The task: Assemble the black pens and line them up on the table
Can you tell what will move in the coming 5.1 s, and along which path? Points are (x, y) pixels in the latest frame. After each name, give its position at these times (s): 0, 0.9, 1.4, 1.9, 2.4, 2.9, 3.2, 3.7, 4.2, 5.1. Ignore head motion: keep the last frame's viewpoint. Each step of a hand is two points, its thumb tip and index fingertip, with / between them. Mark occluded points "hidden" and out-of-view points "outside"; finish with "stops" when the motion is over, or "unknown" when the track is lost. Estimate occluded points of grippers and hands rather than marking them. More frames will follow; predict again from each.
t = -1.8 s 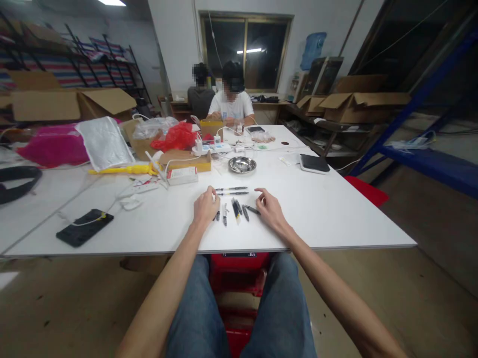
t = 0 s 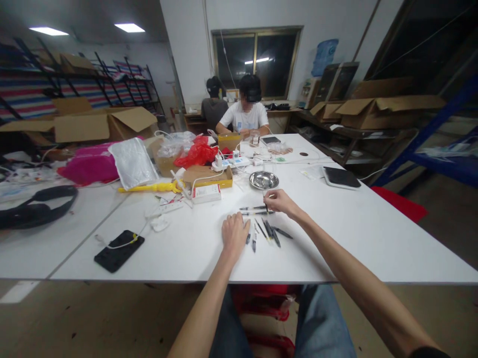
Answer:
black ink refill: (267, 206) (275, 196) (265, 206) (259, 200) (257, 200) (257, 203) (257, 204) stops
left hand: (247, 221)/(244, 221) (264, 206)/(263, 205) (263, 208)/(263, 209) (255, 205)/(256, 208) (252, 204)/(253, 208) (253, 206)/(254, 210) (254, 206)/(256, 210) stops
right hand: (263, 201)/(266, 205) (277, 192)/(276, 195) (265, 205)/(268, 213) (261, 224)/(263, 222) (258, 227)/(256, 222) (258, 226)/(258, 226) (263, 214)/(261, 215) (268, 206)/(267, 204) (268, 204)/(268, 202) (266, 205)/(265, 206)

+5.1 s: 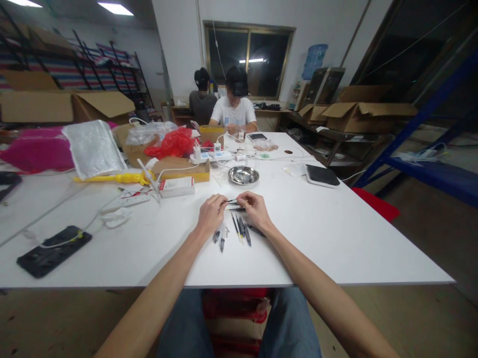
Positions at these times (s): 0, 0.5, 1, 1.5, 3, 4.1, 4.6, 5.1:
black pen grip section: (255, 231) (255, 231) (255, 231) (253, 226) (240, 203) stops
right hand: (237, 199)/(237, 199) (238, 198)/(237, 199) (233, 201)/(239, 207) (248, 224)/(251, 222) (236, 204)/(234, 204) (241, 197)/(239, 199) (239, 198)/(237, 199) (245, 193)/(243, 204)

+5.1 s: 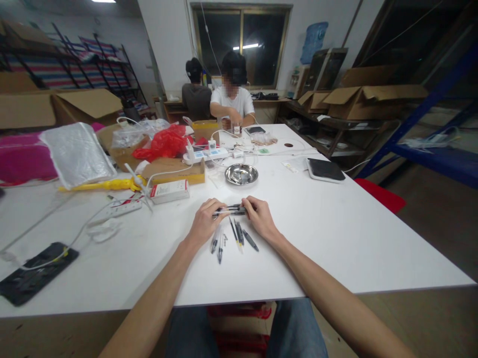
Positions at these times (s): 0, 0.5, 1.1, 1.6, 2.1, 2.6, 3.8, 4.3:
clear pen barrel: (214, 242) (214, 242) (214, 242) (214, 242) (214, 242) (214, 242) hidden (209, 232)
black ink refill: (235, 233) (235, 233) (235, 233) (235, 233) (235, 233) (235, 233) hidden (236, 219)
left hand: (229, 212)/(227, 211) (225, 209)/(226, 210) (221, 209)/(219, 211) (222, 208)/(220, 212) (221, 207)/(222, 208) (221, 210)/(222, 208) (210, 231)/(212, 232) (211, 232)/(211, 232)
right hand: (243, 199)/(242, 211) (240, 201)/(242, 205) (241, 202)/(239, 205) (241, 199)/(247, 215) (242, 201)/(243, 209) (241, 207)/(241, 206) (231, 225)/(234, 223) (234, 215)/(235, 219)

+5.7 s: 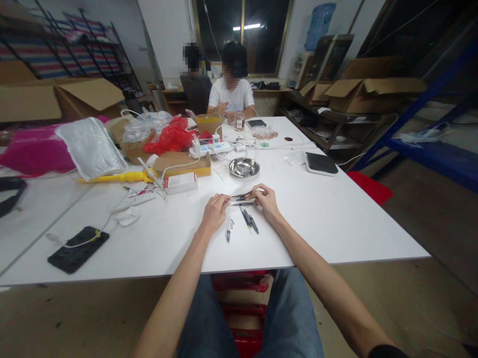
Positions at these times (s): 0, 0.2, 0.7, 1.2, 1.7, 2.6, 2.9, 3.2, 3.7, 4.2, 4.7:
black ink refill: (243, 199) (239, 201) (238, 202) (238, 201) (233, 201) (236, 203) (235, 203) (234, 202) (235, 203) (236, 203) hidden
left hand: (228, 202)/(231, 201) (228, 202)/(233, 201) (231, 203)/(234, 201) (235, 206)/(235, 204) (228, 202)/(229, 205) (230, 203)/(231, 208) (231, 203)/(232, 207) (230, 202)/(230, 205) (230, 204)/(231, 206) (232, 205)/(233, 207) (238, 209)/(239, 207)
right hand: (253, 191)/(252, 191) (246, 195)/(246, 196) (242, 199)/(241, 202) (240, 201)/(244, 211) (236, 212)/(241, 215) (234, 222)/(232, 221) (234, 220)/(233, 221) (244, 206)/(242, 207) (247, 203)/(245, 204) (245, 203)/(244, 206) (241, 206)/(242, 209)

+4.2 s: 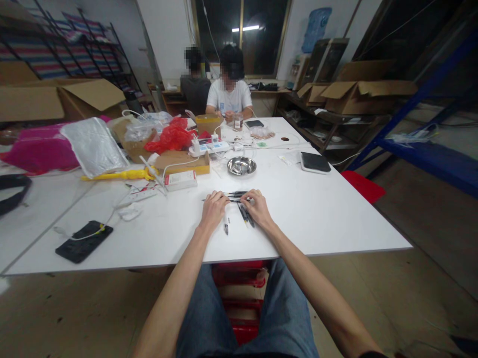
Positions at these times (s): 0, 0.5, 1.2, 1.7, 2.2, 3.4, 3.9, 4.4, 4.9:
black pen grip section: (244, 214) (244, 214) (248, 212) (248, 199) (241, 199) (242, 195) (239, 198) stops
left hand: (230, 201)/(230, 203) (235, 205)/(236, 203) (234, 205)/(235, 206) (233, 204)/(234, 205) (233, 204)/(234, 204) (226, 197)/(227, 189) (228, 201)/(232, 198) (231, 201)/(232, 199) (231, 201)/(231, 202)
right hand: (242, 200)/(241, 202) (237, 202)/(239, 205) (250, 215)/(251, 214) (248, 198)/(244, 198) (247, 199)/(245, 198) (248, 192)/(247, 200) (244, 194)/(243, 201) (241, 198)/(241, 200) (242, 197)/(241, 199)

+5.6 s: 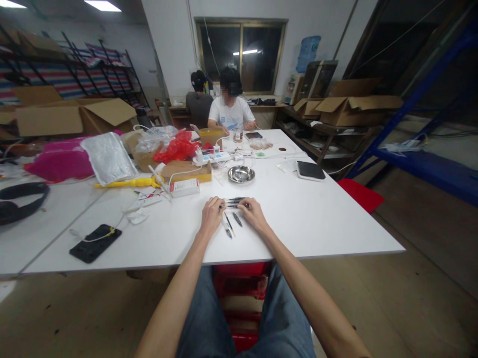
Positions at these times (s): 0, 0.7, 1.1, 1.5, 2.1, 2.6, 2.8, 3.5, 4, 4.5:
clear pen barrel: (227, 230) (227, 230) (227, 230) (224, 231) (219, 234) (219, 225) (219, 224) (217, 224) (216, 222) (217, 219)
black ink refill: (229, 224) (229, 224) (229, 224) hidden hidden hidden hidden hidden hidden (237, 203)
left hand: (225, 207)/(226, 208) (225, 211)/(226, 210) (221, 209)/(224, 207) (223, 220)/(219, 229) (222, 220)/(221, 223) stops
right hand: (238, 205)/(239, 207) (240, 206)/(240, 205) (238, 207)/(237, 207) (229, 219)/(230, 220) (227, 220)/(229, 220) (227, 220)/(231, 220) (227, 220)/(231, 220) (229, 219)/(232, 217) (233, 216)/(234, 215) (242, 201)/(241, 199)

